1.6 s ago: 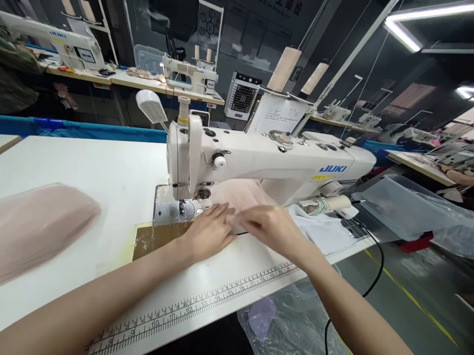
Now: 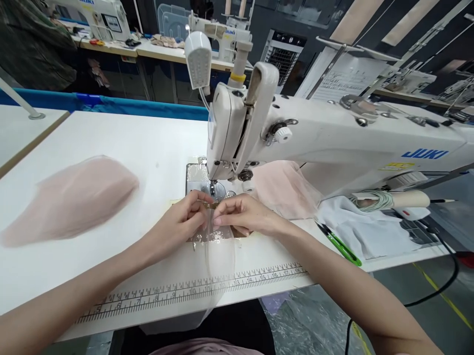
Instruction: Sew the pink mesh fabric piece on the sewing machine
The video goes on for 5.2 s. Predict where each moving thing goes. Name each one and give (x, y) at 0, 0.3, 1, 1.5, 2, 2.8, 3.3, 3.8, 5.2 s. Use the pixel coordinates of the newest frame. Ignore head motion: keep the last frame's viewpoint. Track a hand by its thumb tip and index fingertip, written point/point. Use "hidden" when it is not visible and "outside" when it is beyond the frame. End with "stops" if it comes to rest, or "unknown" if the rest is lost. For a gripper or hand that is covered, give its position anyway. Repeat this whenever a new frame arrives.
sheer pink mesh piece: (207, 266) (211, 255) (206, 256) (206, 256) (205, 257) (202, 267) (202, 267) (214, 239) (216, 232)
left hand: (209, 211)/(214, 205) (207, 217)/(201, 214) (205, 218)/(208, 219) (205, 218)/(208, 219) (205, 220)/(204, 221) (210, 228)/(214, 214) (210, 222)/(205, 235) (205, 218)/(213, 212) (213, 216)/(219, 200)
right hand: (214, 220)/(215, 223) (211, 217)/(215, 220) (217, 217)/(213, 214) (217, 218)/(213, 218) (217, 221)/(212, 220) (220, 232)/(221, 237) (217, 219)/(219, 225) (218, 202)/(217, 208) (223, 208)/(218, 200)

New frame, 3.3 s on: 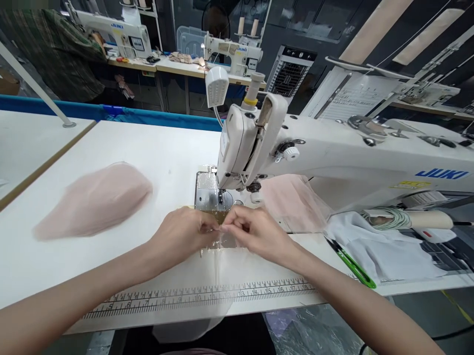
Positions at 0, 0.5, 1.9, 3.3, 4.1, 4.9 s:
sheer pink mesh piece: (209, 274) (221, 247) (223, 241) (225, 231) (227, 228) (226, 226)
left hand: (218, 230)/(213, 243) (214, 226)/(221, 221) (221, 225)/(227, 209) (222, 219)/(227, 204) (209, 226)/(215, 237) (227, 227)/(223, 230)
right hand: (225, 228)/(227, 234) (226, 211)/(224, 217) (231, 217)/(226, 209) (233, 212)/(227, 204) (238, 228)/(239, 234) (238, 223)/(233, 229)

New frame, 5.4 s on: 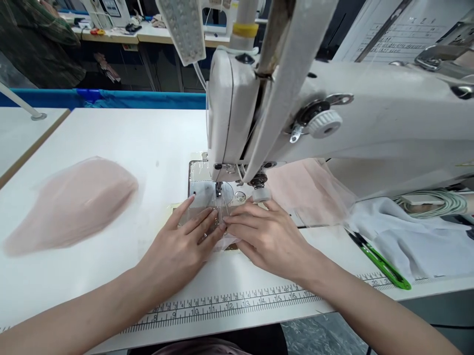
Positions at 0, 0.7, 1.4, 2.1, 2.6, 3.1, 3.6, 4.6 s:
sheer pink mesh piece: (223, 227) (221, 211) (220, 220) (219, 208) (220, 204) (219, 204) (219, 200) (218, 198)
left hand: (212, 240)/(227, 226) (212, 216)/(225, 203) (208, 227)/(221, 213) (210, 213)/(221, 201) (205, 221)/(220, 213) (204, 219)/(218, 210) (205, 214)/(219, 206) (207, 208)/(219, 200)
right hand: (236, 227)/(229, 235) (233, 209)/(225, 212) (233, 218)/(223, 221) (233, 206)/(224, 208) (230, 217)/(223, 213) (229, 218)/(221, 211) (229, 214)/(223, 206) (228, 209)/(221, 200)

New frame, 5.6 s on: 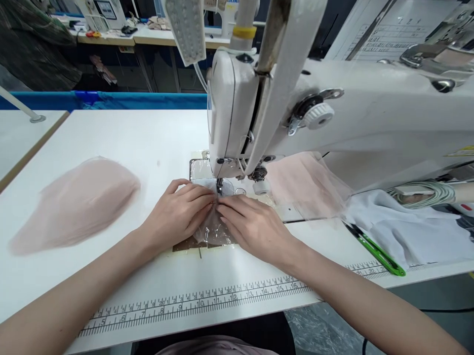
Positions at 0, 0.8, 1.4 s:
left hand: (209, 205)/(218, 199) (221, 215)/(224, 199) (221, 215)/(223, 198)
right hand: (228, 214)/(218, 210) (231, 205)/(228, 192) (230, 205)/(227, 190)

